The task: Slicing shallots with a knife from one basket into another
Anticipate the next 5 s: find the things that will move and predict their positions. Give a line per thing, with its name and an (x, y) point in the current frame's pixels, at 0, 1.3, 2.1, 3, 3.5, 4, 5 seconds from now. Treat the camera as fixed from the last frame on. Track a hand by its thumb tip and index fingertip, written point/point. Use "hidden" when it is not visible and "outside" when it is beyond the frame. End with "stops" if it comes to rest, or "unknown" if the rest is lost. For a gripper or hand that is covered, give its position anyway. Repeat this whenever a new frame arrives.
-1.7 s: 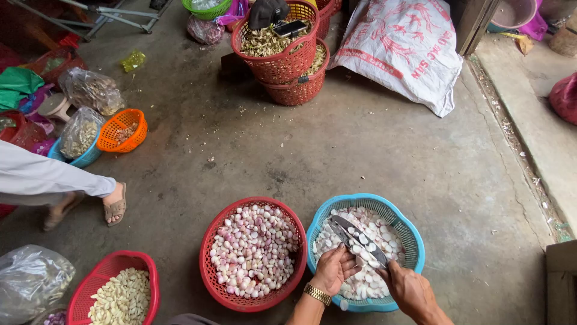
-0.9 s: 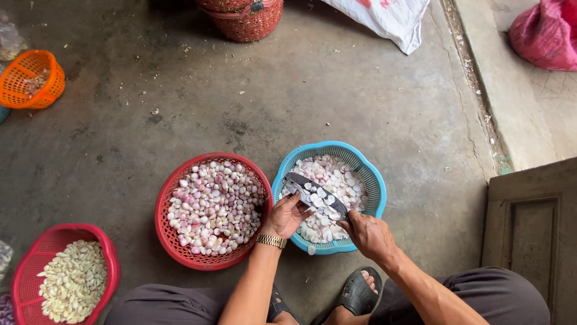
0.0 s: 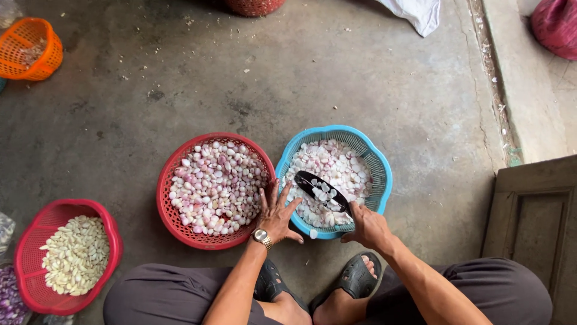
wide-bladed slicing knife: (325, 194) (327, 184) (325, 178) (312, 174) (312, 174) (312, 174) (318, 182)
blue scalloped basket of sliced shallots: (334, 182) (336, 170) (335, 164) (327, 167) stops
left hand: (302, 241)/(299, 200) (280, 222)/(273, 189) (303, 226)/(297, 213) unknown
right hand: (341, 242)/(351, 213) (346, 233)/(355, 204) (345, 228)/(355, 199) unknown

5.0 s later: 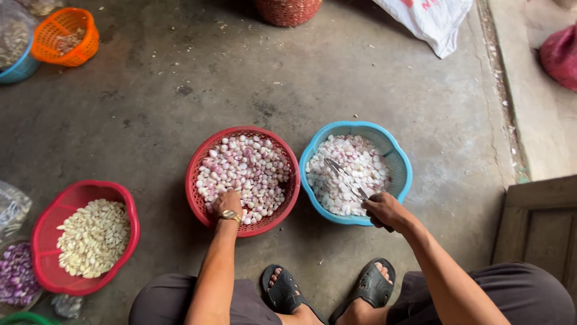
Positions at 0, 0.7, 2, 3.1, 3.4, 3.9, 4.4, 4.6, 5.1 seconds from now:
handful of peeled shallots: hidden (276, 186) (324, 189) (317, 191) (332, 188) (328, 187) (333, 184) (324, 181) hidden
left hand: (232, 190)/(232, 194) (282, 188)/(280, 180) (320, 186)/(326, 184) (316, 180)/(319, 184) (326, 178)/(331, 182) (321, 178)/(326, 184) (329, 178)/(326, 182) (323, 171)/(321, 176) (323, 188)/(323, 190)
right hand: (361, 205)/(368, 215) (361, 210)/(369, 222) (362, 209)/(370, 215) (360, 212)/(368, 216) (362, 209)/(371, 215) (362, 206)/(371, 211) (363, 206)/(373, 213) (360, 210)/(370, 215) (370, 199)/(376, 193)

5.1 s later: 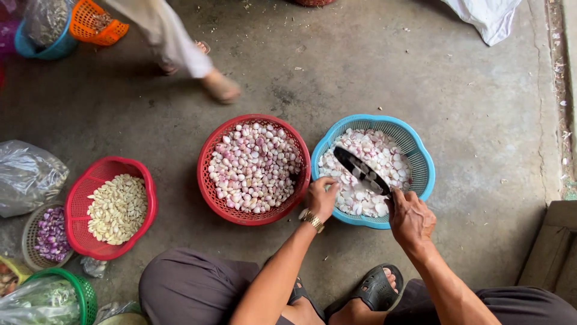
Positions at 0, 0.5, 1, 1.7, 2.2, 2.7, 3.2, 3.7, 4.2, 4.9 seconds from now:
wide-bladed slicing knife: (364, 172) (367, 168) (374, 164) (350, 181) (353, 178) (364, 173) (356, 175) (356, 172) (366, 168) (353, 175)
handful of peeled shallots: hidden hidden hidden (327, 179) (336, 178) (351, 180) (341, 181) (343, 178) hidden hidden
left hand: (337, 183)/(337, 185) (254, 196)/(256, 198) (250, 196)/(249, 201) (314, 155)/(322, 161) (330, 162)/(340, 169) (339, 169)/(344, 178) (334, 165)/(338, 174) (341, 162)/(341, 172) (247, 199)/(246, 202) (307, 156)/(320, 165)
right hand: (386, 201)/(394, 195) (386, 200)/(397, 199) (380, 199)/(391, 207) (370, 210)/(382, 215) (370, 208)/(382, 216) (377, 203)/(389, 211) (373, 206)/(386, 213) (374, 204)/(387, 212) (387, 197)/(397, 193) (371, 206)/(383, 213)

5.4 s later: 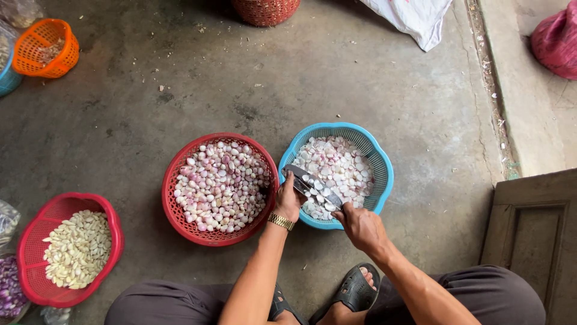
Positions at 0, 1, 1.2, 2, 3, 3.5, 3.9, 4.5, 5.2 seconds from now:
wide-bladed slicing knife: (316, 188) (325, 179) (325, 179) (322, 176) (327, 174) (329, 169) (329, 168) (313, 183) (323, 181)
handful of peeled shallots: (300, 189) (317, 185) (313, 187) (310, 184) hidden hidden hidden hidden hidden
handful of peeled shallots: hidden hidden hidden hidden hidden hidden (254, 190) (296, 188) (313, 186)
left hand: (292, 170)/(304, 178) (306, 173)/(316, 178) (305, 172)/(314, 178) (305, 170)/(311, 178) (231, 217)/(228, 213) (235, 205)/(236, 204) (254, 187)/(258, 186) (297, 182)/(298, 179) (305, 173)/(310, 179)
right hand: (336, 210)/(348, 217) (346, 203)/(360, 209) (346, 202)/(360, 208) (345, 199)/(358, 201) (352, 194)/(363, 192) (349, 193)/(359, 194) (345, 194)/(354, 198) (338, 209)/(349, 212) (341, 207)/(354, 212)

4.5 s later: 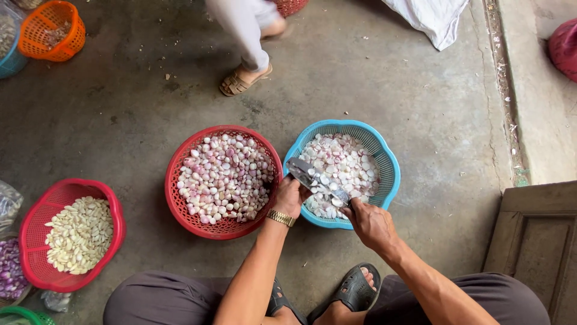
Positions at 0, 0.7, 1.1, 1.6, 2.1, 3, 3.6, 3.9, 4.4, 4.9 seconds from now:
wide-bladed slicing knife: (320, 181) (330, 179) (327, 180) (328, 177) (334, 174) (329, 177) (337, 166) (332, 173) (326, 176) (321, 182)
handful of peeled shallots: (302, 185) (320, 185) (314, 186) (316, 184) (326, 183) (319, 185) hidden hidden hidden hidden
handful of peeled shallots: hidden hidden hidden hidden hidden hidden hidden hidden (260, 185) (300, 183)
left hand: (304, 179)/(304, 176) (313, 170)/(317, 177) (308, 167)/(312, 179) (307, 166)/(311, 173) (319, 173)/(324, 180) (312, 170)/(317, 177) (257, 194)/(256, 188) (242, 206)/(240, 203) (262, 183)/(262, 183) (302, 177)/(302, 172)
right hand: (345, 210)/(355, 212) (348, 207)/(360, 213) (347, 206)/(360, 212) (347, 205)/(359, 211) (350, 200)/(363, 208) (349, 205)/(363, 209) (362, 194)/(367, 185) (357, 199)/(362, 191) (345, 203)/(354, 204) (343, 207)/(354, 210)

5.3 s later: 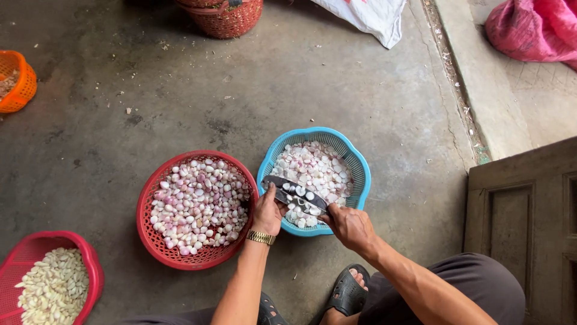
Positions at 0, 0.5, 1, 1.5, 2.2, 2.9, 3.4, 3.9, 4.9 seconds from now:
wide-bladed slicing knife: (298, 195) (300, 189) (297, 191) (309, 182) (296, 189) (302, 187) (300, 190) (297, 191) (308, 172)
handful of peeled shallots: hidden hidden hidden hidden (239, 210) (290, 198) (289, 197) (286, 197) hidden
left hand: (273, 186)/(284, 189) (283, 190)/(290, 196) (280, 189)/(285, 193) (270, 201)/(272, 198) (243, 208)/(240, 208) (277, 187)/(289, 189) (277, 188)/(290, 188) (280, 188)/(284, 192) (290, 195)/(289, 191)
right hand: (323, 215)/(335, 216) (322, 212)/(335, 215) (321, 214)/(333, 215) (336, 199)/(339, 188) (318, 211)/(327, 210) (322, 211)/(336, 217) (321, 213)/(335, 217) (321, 213)/(336, 216) (332, 194)/(340, 188)

